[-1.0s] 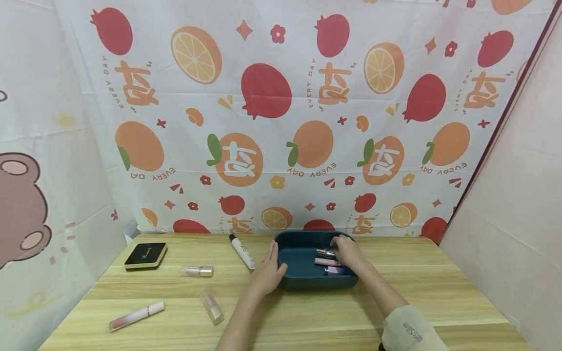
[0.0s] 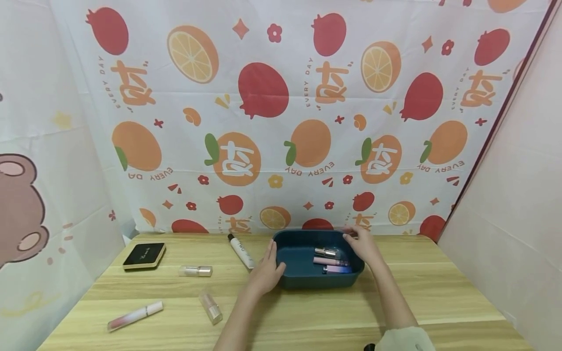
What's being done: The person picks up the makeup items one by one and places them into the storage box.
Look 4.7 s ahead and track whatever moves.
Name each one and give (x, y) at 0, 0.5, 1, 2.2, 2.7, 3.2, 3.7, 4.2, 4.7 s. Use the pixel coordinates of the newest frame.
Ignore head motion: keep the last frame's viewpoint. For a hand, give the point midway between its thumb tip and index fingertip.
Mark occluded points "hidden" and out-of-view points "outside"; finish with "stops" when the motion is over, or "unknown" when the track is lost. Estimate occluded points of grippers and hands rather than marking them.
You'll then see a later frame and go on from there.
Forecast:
left hand: (265, 253) (265, 253) (265, 254) (248, 247) (226, 249) (233, 254) (226, 254) (223, 259) (222, 257)

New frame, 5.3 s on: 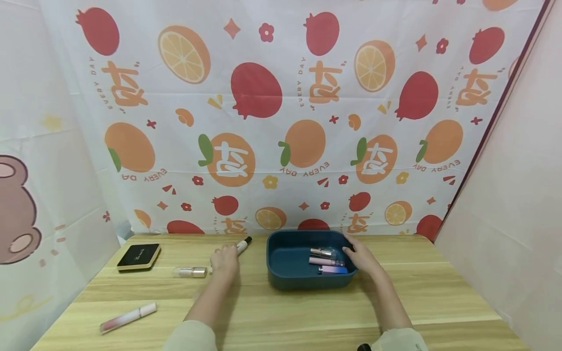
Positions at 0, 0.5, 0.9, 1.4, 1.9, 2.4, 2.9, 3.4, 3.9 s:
white tube with black cap: (235, 253) (235, 250) (237, 248) (237, 247) (237, 247) (238, 245) (241, 242) (245, 239) (253, 238)
left hand: (217, 258) (216, 251) (218, 252) (217, 251) (217, 249) (218, 247) (220, 244) (224, 239) (234, 241)

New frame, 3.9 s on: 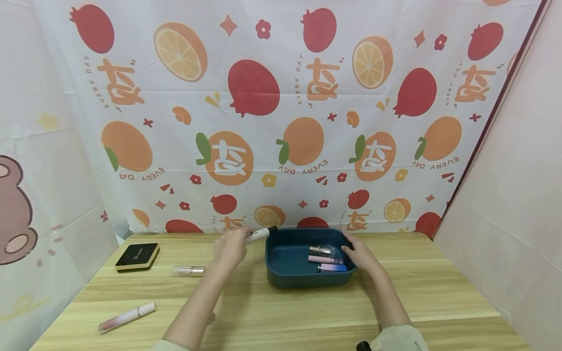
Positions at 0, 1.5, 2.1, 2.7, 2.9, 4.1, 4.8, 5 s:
white tube with black cap: (252, 237) (270, 244) (282, 247) (297, 251) (297, 252) (301, 260) (301, 266) (303, 266)
left hand: (232, 240) (252, 247) (265, 250) (279, 254) (280, 255) (284, 262) stops

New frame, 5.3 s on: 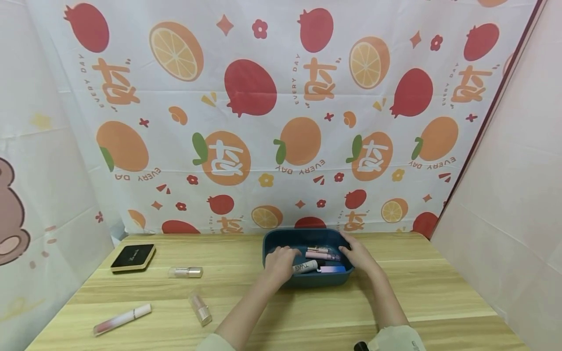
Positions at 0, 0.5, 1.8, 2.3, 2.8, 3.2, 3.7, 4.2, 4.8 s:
left hand: (282, 263) (280, 264) (265, 263) (246, 274) (224, 284) (200, 294) (183, 306) stops

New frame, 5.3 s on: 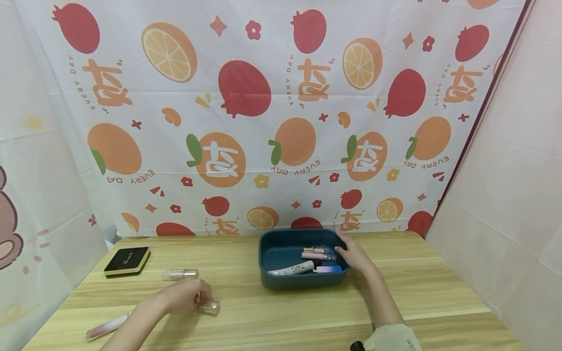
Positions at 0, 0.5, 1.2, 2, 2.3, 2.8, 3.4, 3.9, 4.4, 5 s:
frosted beige lipstick: (204, 305) (208, 302) (213, 294) (217, 282) (218, 280) (220, 277) (227, 272) (233, 267) (237, 264) (243, 261)
left hand: (183, 309) (186, 307) (193, 299) (201, 288) (202, 286) (202, 284) (209, 277) (216, 273) (219, 271) (226, 266)

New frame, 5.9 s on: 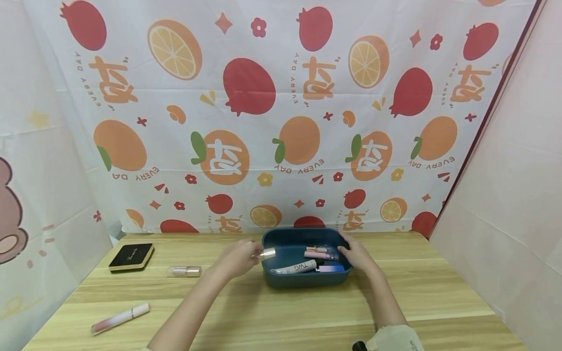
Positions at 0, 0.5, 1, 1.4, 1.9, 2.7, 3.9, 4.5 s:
frosted beige lipstick: (263, 254) (270, 253) (278, 254) (281, 254) (285, 252) (286, 253) (290, 257) (287, 262)
left hand: (245, 260) (253, 257) (260, 258) (263, 258) (267, 256) stops

